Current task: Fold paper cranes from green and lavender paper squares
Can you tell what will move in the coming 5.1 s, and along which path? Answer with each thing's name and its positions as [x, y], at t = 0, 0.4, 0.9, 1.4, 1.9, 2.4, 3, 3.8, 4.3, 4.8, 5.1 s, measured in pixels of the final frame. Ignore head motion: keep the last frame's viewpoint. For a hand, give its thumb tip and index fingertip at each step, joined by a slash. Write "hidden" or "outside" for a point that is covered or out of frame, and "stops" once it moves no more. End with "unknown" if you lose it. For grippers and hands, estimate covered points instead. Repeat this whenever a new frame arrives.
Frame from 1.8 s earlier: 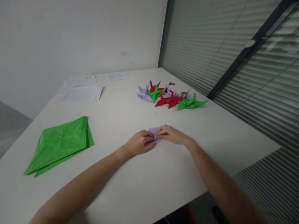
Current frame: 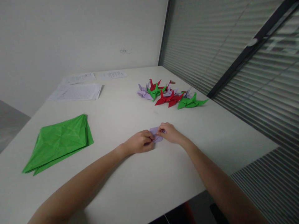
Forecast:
left hand: [153, 143]/[151, 148] [153, 143]/[151, 148] [154, 143]/[158, 143] [154, 147]/[155, 147] [155, 148]/[153, 148] [154, 147]/[153, 148] [154, 146]/[153, 148] [159, 149]/[154, 140] [154, 138]/[149, 131] [153, 140]/[151, 138] [152, 137]/[151, 138]
right hand: [156, 133]/[158, 135] [156, 133]/[158, 135] [156, 133]/[158, 135] [157, 133]/[158, 135] [156, 132]/[161, 133] [159, 131]/[168, 129] [156, 137]/[161, 132] [160, 131]/[155, 130] [157, 136]/[154, 136] [154, 138]/[151, 138] [153, 135]/[151, 137]

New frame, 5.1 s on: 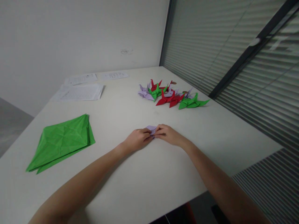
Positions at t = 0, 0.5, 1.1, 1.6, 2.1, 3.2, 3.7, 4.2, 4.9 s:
lavender paper crane in progress: [152, 131] [153, 133] [156, 134] [157, 134] [157, 135] [157, 134] [157, 134] stops
left hand: [152, 138]/[152, 138] [152, 138]/[151, 140] [154, 146]/[153, 147] [154, 145]/[152, 148] [153, 145]/[152, 147] [154, 147]/[152, 148] [155, 147]/[156, 144] [154, 146]/[157, 145] [153, 145]/[156, 145]
right hand: [154, 136]/[152, 137] [155, 133]/[154, 136] [157, 134]/[157, 137] [158, 134]/[159, 134] [158, 134]/[159, 135] [158, 134]/[159, 135] [158, 134]/[160, 135] [158, 133]/[164, 134] [163, 131]/[164, 126]

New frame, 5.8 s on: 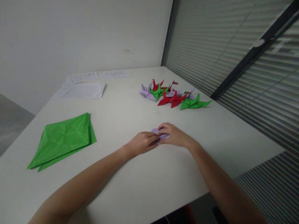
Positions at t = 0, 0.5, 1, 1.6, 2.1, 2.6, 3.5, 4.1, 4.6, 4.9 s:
left hand: [158, 144]/[159, 141] [158, 144]/[158, 141] [154, 133]/[158, 125] [162, 146]/[158, 137] [154, 139]/[155, 134] [154, 138]/[153, 137] [154, 141]/[150, 143] [153, 140]/[149, 143] [154, 139]/[155, 135] [155, 142]/[153, 142]
right hand: [159, 143]/[157, 137] [159, 139]/[156, 138] [159, 132]/[157, 131] [160, 131]/[159, 124] [158, 139]/[154, 136] [157, 133]/[156, 136] [157, 133]/[159, 134] stops

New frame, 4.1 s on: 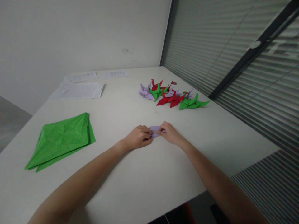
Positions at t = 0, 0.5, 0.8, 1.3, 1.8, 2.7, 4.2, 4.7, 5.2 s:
left hand: [152, 140]/[148, 142] [154, 139]/[154, 135] [154, 142]/[152, 141] [153, 140]/[154, 138] [154, 142]/[154, 139] [157, 143]/[157, 137] [152, 137]/[152, 137] [152, 138]/[153, 138] [153, 142]/[152, 140]

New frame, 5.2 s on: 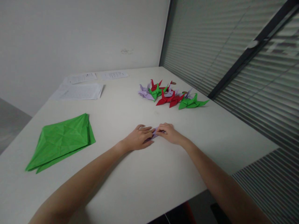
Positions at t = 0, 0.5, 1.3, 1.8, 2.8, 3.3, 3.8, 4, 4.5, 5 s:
left hand: [153, 142]/[152, 140] [153, 137]/[154, 137] [152, 136]/[151, 139] [152, 137]/[150, 139] [151, 139]/[158, 136] [151, 139]/[158, 137] [153, 140]/[157, 131] [155, 143]/[157, 134] [152, 138]/[154, 136] [147, 134]/[149, 137]
right hand: [155, 133]/[155, 135] [154, 131]/[157, 134] [156, 132]/[158, 133] [155, 132]/[158, 133] [156, 131]/[160, 133] [160, 131]/[167, 128] [158, 131]/[160, 130] [159, 129]/[160, 126] [158, 132]/[155, 134] [159, 128]/[159, 127]

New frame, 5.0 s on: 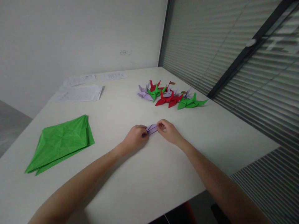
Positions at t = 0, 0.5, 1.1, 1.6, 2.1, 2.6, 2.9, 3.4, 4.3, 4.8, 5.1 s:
lavender paper crane in progress: [151, 129] [145, 126] [151, 129] stops
left hand: [146, 135]/[148, 138] [145, 128]/[143, 130] [153, 132]/[151, 128] [154, 135]/[150, 127] [154, 132]/[151, 129] [154, 130]/[152, 130] [153, 129]/[151, 130] [151, 126]/[150, 129] [153, 130]/[152, 131] stops
right hand: [158, 128]/[157, 128] [156, 128]/[158, 128] [151, 130]/[154, 130] [152, 131]/[154, 130] [152, 130]/[153, 131] [152, 131]/[154, 130] [152, 131]/[153, 131] [152, 129]/[151, 128] [154, 128]/[154, 128] [153, 128]/[154, 128] [151, 130]/[153, 129]

